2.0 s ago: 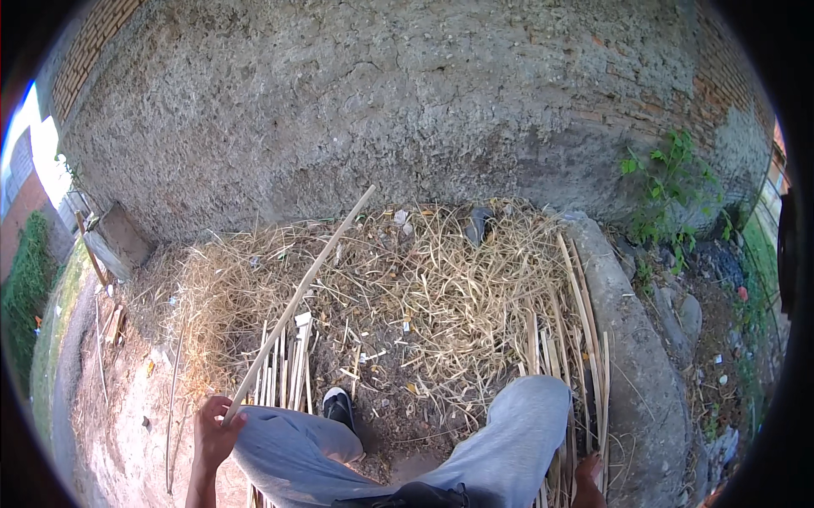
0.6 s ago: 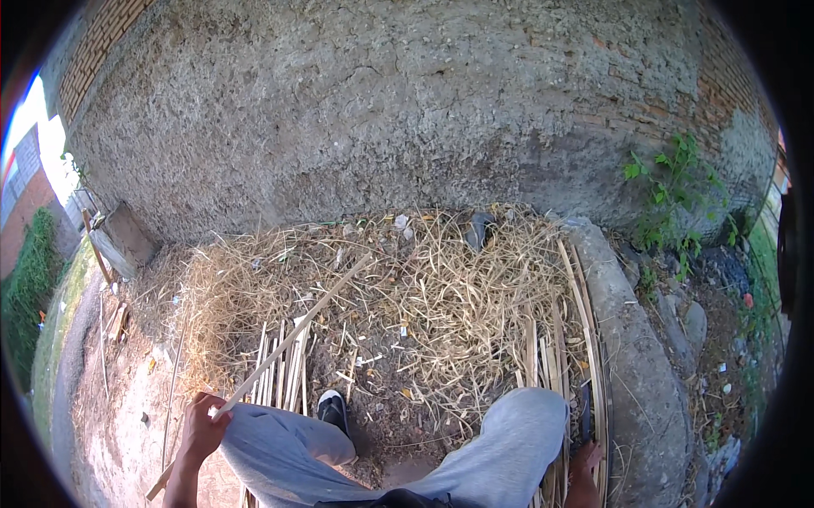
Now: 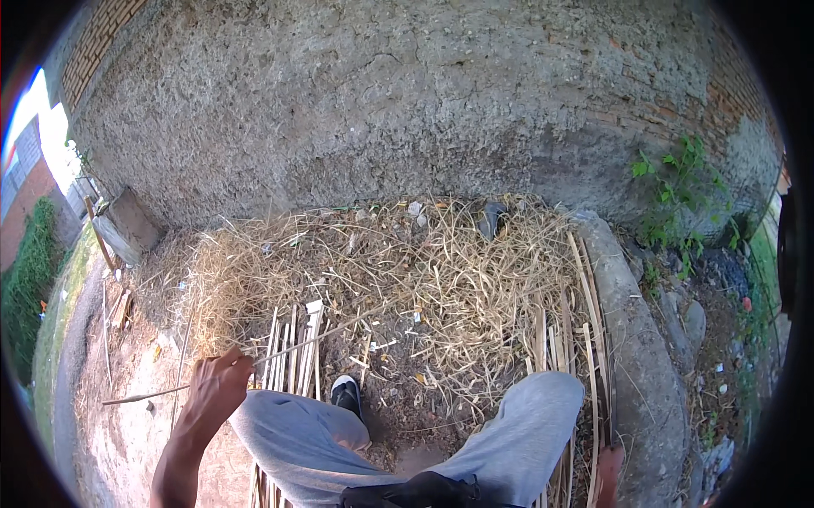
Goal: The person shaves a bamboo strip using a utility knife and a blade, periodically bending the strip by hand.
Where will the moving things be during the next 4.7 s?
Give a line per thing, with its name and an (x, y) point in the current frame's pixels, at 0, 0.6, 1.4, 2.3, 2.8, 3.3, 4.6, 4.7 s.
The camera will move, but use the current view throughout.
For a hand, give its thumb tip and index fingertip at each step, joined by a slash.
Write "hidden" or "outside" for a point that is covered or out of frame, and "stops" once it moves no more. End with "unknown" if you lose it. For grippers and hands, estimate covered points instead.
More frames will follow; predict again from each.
bamboo strip: (261, 359) (300, 285) (292, 290) (323, 269) (303, 288) (295, 294) (302, 293) (306, 297)
long steel machete: (612, 404) (457, 257) (403, 291) (383, 336) (369, 338) (378, 328) (386, 345) (371, 334)
left hand: (245, 371)/(250, 366) (322, 322)/(327, 314) (310, 275)/(309, 313) (339, 262)/(334, 288) (317, 282)/(311, 302) (313, 286)/(309, 311) (325, 282)/(321, 301) (324, 290)/(321, 310)
right hand: (606, 448)/(607, 449) (428, 338)/(443, 330) (405, 335)/(413, 346) (401, 370)/(408, 379) (381, 369)/(389, 384) (386, 360)/(391, 369) (392, 359)/(401, 371) (380, 356)/(390, 369)

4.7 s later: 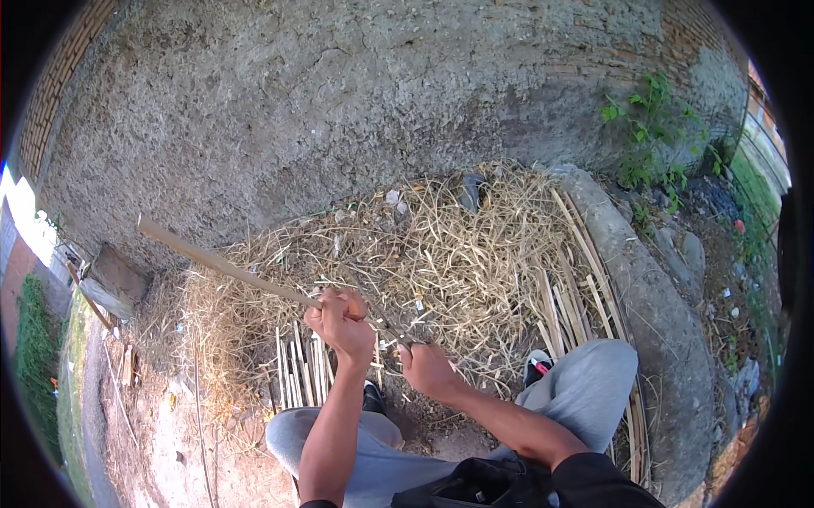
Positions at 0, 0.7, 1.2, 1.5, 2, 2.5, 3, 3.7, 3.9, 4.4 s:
bamboo strip: (318, 305) (331, 290) (249, 312) (223, 343) (297, 320) (299, 327) (297, 328) (301, 322) (298, 315) (361, 304)
long steel machete: (389, 328) (429, 345) (512, 209) (676, 284) hidden hidden hidden hidden hidden hidden
red utility knife: (541, 368) (541, 368) (541, 368) (541, 368) (541, 368) (541, 368) (568, 326) (616, 220) (587, 229) (516, 273)
left hand: (335, 294)/(337, 316) (354, 287)/(350, 317) (240, 301)/(237, 320) (166, 342)/(177, 361) (174, 356)/(186, 366) (183, 347)/(196, 359) (182, 354)/(194, 363) (186, 347)/(199, 359) (185, 350)/(197, 359) (219, 333)/(230, 341)
right hand: (404, 349)/(416, 360) (437, 365)/(447, 373) (524, 258)/(524, 278) (671, 326)/(675, 322) (609, 420)/(614, 423) (597, 396)/(602, 397) (594, 363)/(599, 361) (611, 218)/(613, 216) (590, 204)/(584, 216) (497, 244)/(491, 254)

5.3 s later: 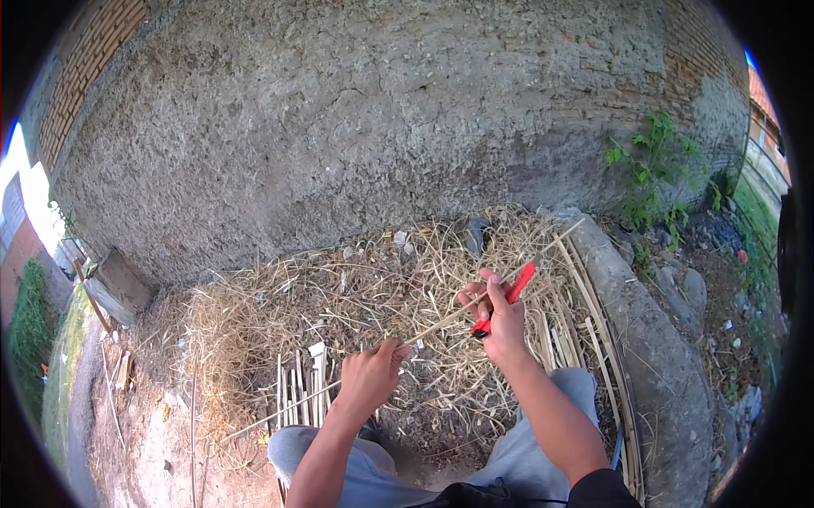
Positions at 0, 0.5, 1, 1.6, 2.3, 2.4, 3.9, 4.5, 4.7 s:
bamboo strip: (413, 339) (404, 349) (384, 351) (411, 374) (219, 425) (226, 428) hidden hidden hidden
red utility knife: (506, 298) (490, 293) (447, 331) (443, 357) (596, 281) (611, 281) hidden hidden hidden
left hand: (403, 350)/(397, 346) (395, 358)/(398, 365) (381, 359)/(380, 366) (410, 384)/(418, 393) (225, 435)/(218, 421) (232, 449)/(224, 435) outside outside outside
right hand: (495, 279)/(485, 275) (473, 296)/(474, 302) (445, 338)/(449, 332) (441, 363)/(445, 345) (589, 268)/(580, 268) (609, 269)/(601, 266) (587, 447)/(588, 454) stops

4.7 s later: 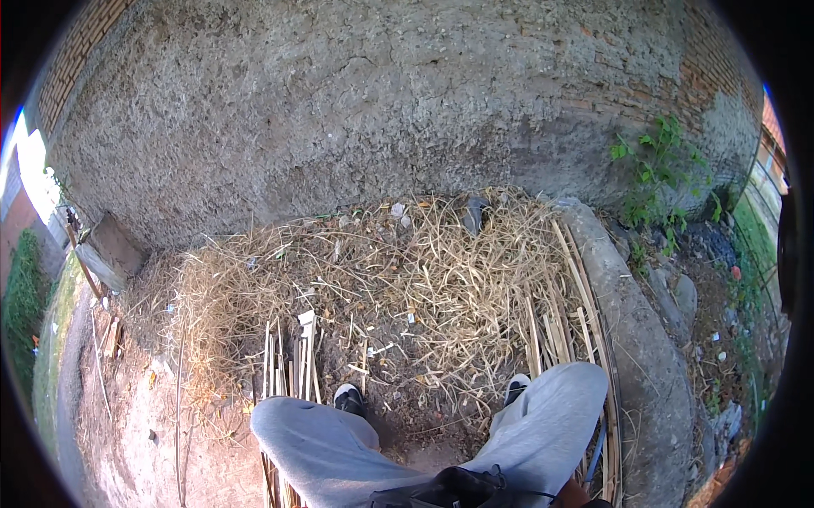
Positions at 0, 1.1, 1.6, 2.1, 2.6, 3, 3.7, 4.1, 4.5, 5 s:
red utility knife: hidden hidden (649, 385) (599, 281) (513, 291) (502, 299) (524, 293) (530, 290) (527, 280) (522, 292)
bamboo strip: hidden hidden (641, 362) (552, 266) (476, 307) (478, 315) (484, 303) (489, 295) (503, 274) (491, 281)
left hand: outside outside (274, 486)/(271, 482) (253, 351)/(241, 332) (321, 306)/(316, 290) (257, 288)/(262, 287) (279, 283)/(274, 276) (282, 283)/(277, 278) (310, 289)/(275, 257) (354, 306)/(351, 296)
right hand: (571, 433)/(571, 440) (575, 453)/(574, 458) (641, 384)/(636, 389) (585, 290)/(588, 300) (500, 309)/(511, 313) (490, 315)/(503, 318) (512, 309)/(525, 311) (518, 300)/(527, 301) (526, 282)/(522, 273) (514, 286)/(510, 278)

